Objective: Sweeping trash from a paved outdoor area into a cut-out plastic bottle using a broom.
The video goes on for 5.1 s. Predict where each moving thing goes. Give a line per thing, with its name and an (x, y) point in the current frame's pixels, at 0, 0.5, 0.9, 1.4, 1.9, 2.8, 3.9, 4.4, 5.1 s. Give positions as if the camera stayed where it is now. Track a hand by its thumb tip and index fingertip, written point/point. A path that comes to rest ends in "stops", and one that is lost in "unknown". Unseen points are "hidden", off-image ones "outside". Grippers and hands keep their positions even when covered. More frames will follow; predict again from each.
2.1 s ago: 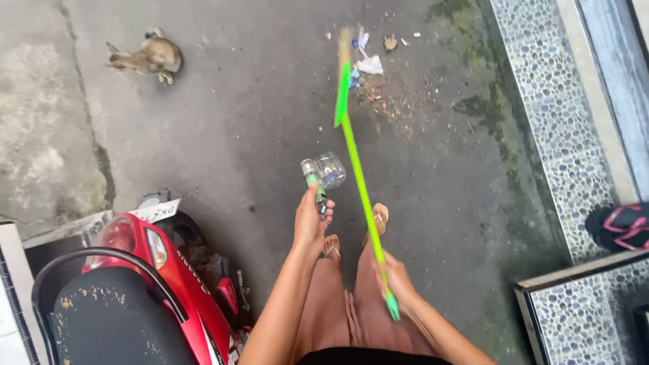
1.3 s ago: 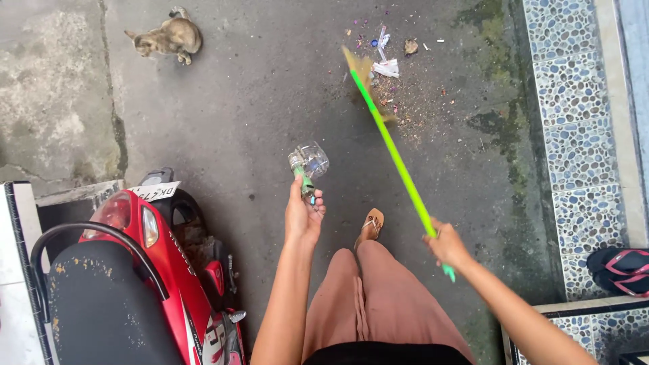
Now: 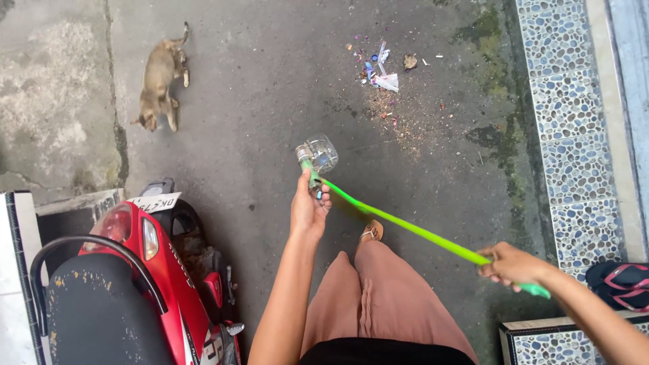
green broom: (411, 227) (424, 109) (408, 186) (400, 149) (398, 145) (410, 243) (403, 188) (456, 314) (389, 141)
cut-out clear plastic bottle with small green can: (315, 160) (331, 157) (338, 157) (341, 157) (350, 156) (345, 157) (348, 160) stops
pile of wrappers and litter: (384, 78) (388, 62) (384, 70) (378, 59) (381, 72) (347, 83) stops
left hand: (306, 171)/(321, 181) (319, 166)/(330, 177) (326, 164)/(335, 176) (331, 162)/(337, 177) (337, 160)/(344, 172) (332, 158)/(336, 173) (336, 160)/(338, 175) stops
right hand: (483, 272)/(475, 258) (456, 204)/(462, 191) (464, 228)/(468, 230) (427, 245)/(440, 223) (418, 231)/(425, 222) (372, 255)/(371, 254) (362, 232)/(364, 234) (402, 332)/(401, 330) (364, 212)/(366, 204)

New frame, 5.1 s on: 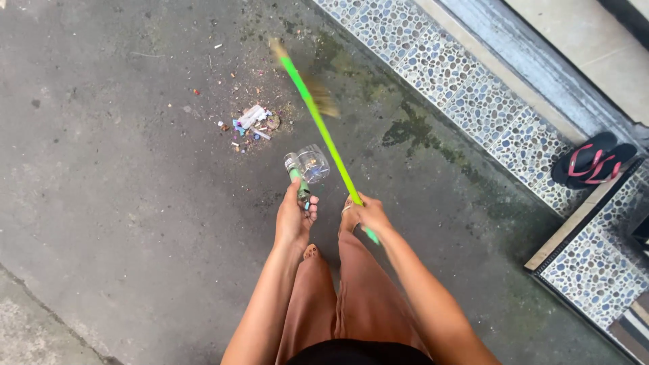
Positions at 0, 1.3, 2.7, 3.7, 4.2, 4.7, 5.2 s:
green broom: (322, 132) (364, 64) (383, 147) (288, 125) (324, 91) (220, 88) (229, 80)
cut-out clear plastic bottle with small green can: (305, 169) (299, 153) (273, 158) (262, 132) (239, 108) (247, 94) (243, 72)
pile of wrappers and litter: (253, 122) (253, 122) (253, 122) (260, 128) (236, 143) stops
left hand: (296, 180)/(308, 191) (290, 164)/(302, 164) (265, 170)/(278, 172) (254, 144)/(270, 144) (233, 118)/(253, 122) (252, 108)/(270, 115) (243, 84)/(260, 87)
right hand: (353, 204)/(349, 196) (375, 152)/(385, 133) (358, 180)/(359, 181) (335, 180)/(333, 172) (332, 150)/(334, 152) (296, 142)/(290, 129) outside

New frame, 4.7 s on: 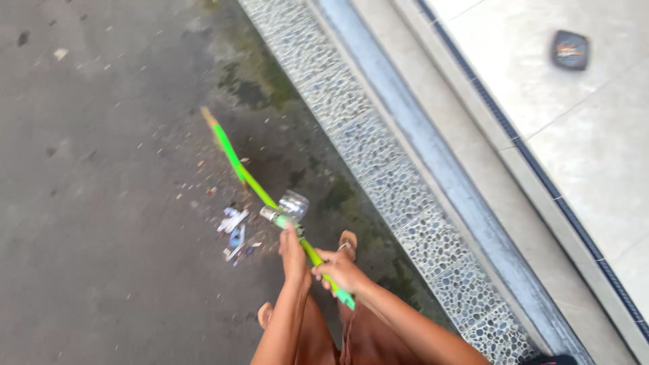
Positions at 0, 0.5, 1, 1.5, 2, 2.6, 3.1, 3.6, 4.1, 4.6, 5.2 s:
green broom: (267, 201) (281, 202) (298, 191) (301, 193) (300, 222) (290, 209) (292, 216) (295, 223) (292, 221) (292, 252) (308, 276)
cut-out clear plastic bottle with small green can: (287, 212) (294, 199) (309, 187) (318, 194) (316, 214) (310, 197) (308, 198) (309, 209) (300, 208) (283, 234) (303, 259)
square glass ashtray: (570, 51) (570, 51) (611, 41) (578, 41) (300, 91) (127, 155) (187, 121) (412, 157) (643, 294) outside outside
left hand: (288, 226)/(299, 233) (292, 210)/(302, 214) (307, 195)/(314, 202) (316, 203)/(325, 209) (314, 224)/(322, 227) (307, 203)/(317, 205) (305, 205)/(313, 208) (307, 218)/(311, 217) (296, 217)/(302, 221) (278, 241)/(285, 241) (300, 270)/(304, 264)
right hand: (317, 268)/(312, 251) (434, 147)/(428, 140) (619, 58)/(609, 60) (580, 64)/(578, 60) (336, 107)/(334, 102) (187, 138)/(178, 138) (226, 118)/(225, 112) (430, 172)/(433, 171) (635, 313)/(640, 317) outside outside

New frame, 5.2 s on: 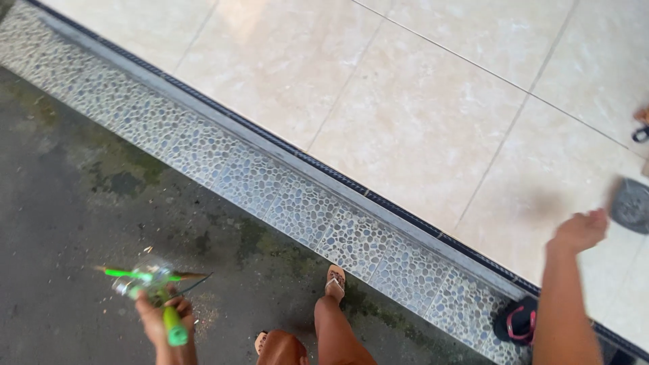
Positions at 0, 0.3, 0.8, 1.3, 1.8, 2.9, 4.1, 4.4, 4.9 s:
green broom: (160, 296) (151, 265) (191, 222) (294, 138) (291, 150) (333, 144) (310, 141) (237, 149) (264, 150)
cut-out clear plastic bottle with small green can: (145, 282) (163, 253) (234, 218) (217, 211) (227, 202) (236, 188) (244, 193) (244, 183) (247, 197)
left hand: (138, 295)/(156, 286) (161, 269)/(176, 267) (230, 234)/(241, 225) (215, 226)/(222, 218) (230, 216)/(238, 206) (241, 200)/(248, 191) (249, 205)/(257, 195) (249, 195)/(254, 188) (252, 205)/(260, 198)
right hand: (609, 216)/(602, 210) (286, 269)/(272, 273) (275, 266)/(273, 252) (336, 180)/(339, 178) (337, 182)/(339, 183) (379, 162)/(383, 163) (344, 160)/(348, 162) (314, 145)/(310, 144) (299, 156)/(300, 157)

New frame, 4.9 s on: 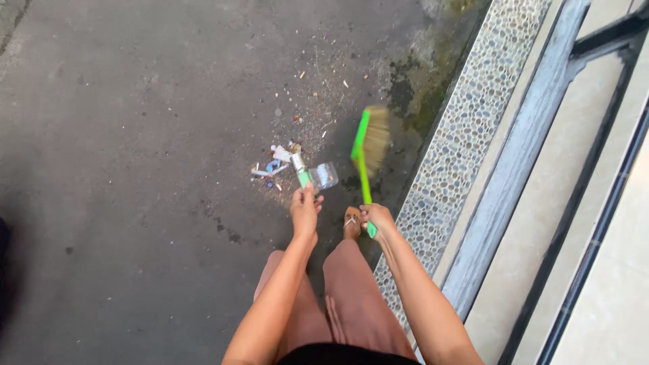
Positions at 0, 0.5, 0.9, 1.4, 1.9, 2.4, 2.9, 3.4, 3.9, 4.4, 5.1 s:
green broom: (363, 168) (409, 148) (370, 113) (371, 154) (311, 195) (339, 152) (304, 179) (338, 109) (331, 224) (372, 99) (356, 124)
cut-out clear plastic bottle with small green can: (314, 175) (319, 167) (317, 166) (311, 167) (278, 173) (271, 178) (271, 175) (262, 184) (269, 172) (267, 180) (259, 185)
pile of wrappers and litter: (279, 161) (279, 161) (279, 161) (279, 161) (279, 161) (279, 161) (279, 161) (279, 161) (279, 161) (319, 3) (317, 8)
left hand: (308, 184)/(315, 188) (318, 177)/(323, 177) (314, 177)/(320, 176) (306, 176)/(314, 176) (277, 185)/(286, 183) (267, 189)/(278, 187) (269, 187)/(280, 185) (261, 196)/(274, 193) (265, 182)/(275, 181) (266, 192)/(277, 189) (259, 197)/(270, 194)
right hand: (362, 205)/(362, 206) (399, 218)/(402, 209) (404, 179)/(400, 172) (392, 185)/(395, 188) (386, 245)/(376, 232) (401, 189)/(398, 192) (378, 227)/(370, 220) (377, 165)/(378, 166) (400, 239)/(395, 240) (421, 177)/(421, 162) (409, 174)/(409, 176)

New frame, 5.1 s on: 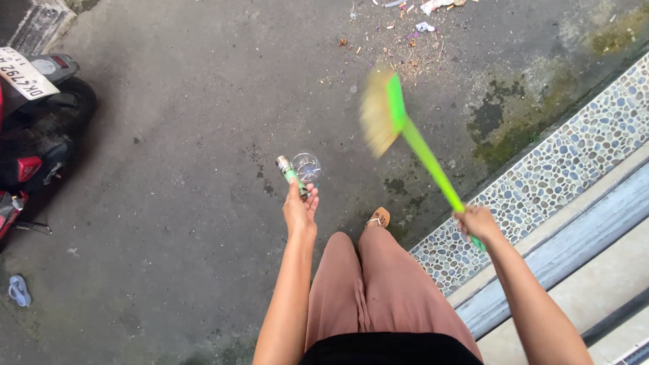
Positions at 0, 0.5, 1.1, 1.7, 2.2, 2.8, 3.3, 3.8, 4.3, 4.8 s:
green broom: (418, 145) (311, 213) (431, 105) (298, 232) (365, 120) (310, 161) (300, 132) (292, 140) (304, 133) (246, 161)
cut-out clear plastic bottle with small green can: (299, 170) (291, 169) (284, 171) (261, 169) (251, 179) (240, 195) (248, 186) (241, 177) (222, 180) (183, 177)
pile of wrappers and litter: (424, 18) (424, 18) (445, 32) (431, 42) stops
left hand: (294, 182)/(305, 183) (283, 183)/(296, 184) (277, 181)/(290, 182) (256, 179)/(268, 179) (246, 192)/(261, 189) (237, 207)/(251, 203) (246, 200)/(259, 195) (236, 188)/(250, 185) (215, 192)/(231, 189) (177, 189)/(193, 185)
right hand: (453, 217)/(452, 218) (371, 268)/(367, 262) (428, 193)/(433, 194) (351, 253)/(346, 252) (394, 213)/(397, 195) (368, 189)/(367, 189) (354, 200)/(351, 187) (350, 170)/(347, 170) (337, 201)/(337, 198) (304, 185)/(304, 187)

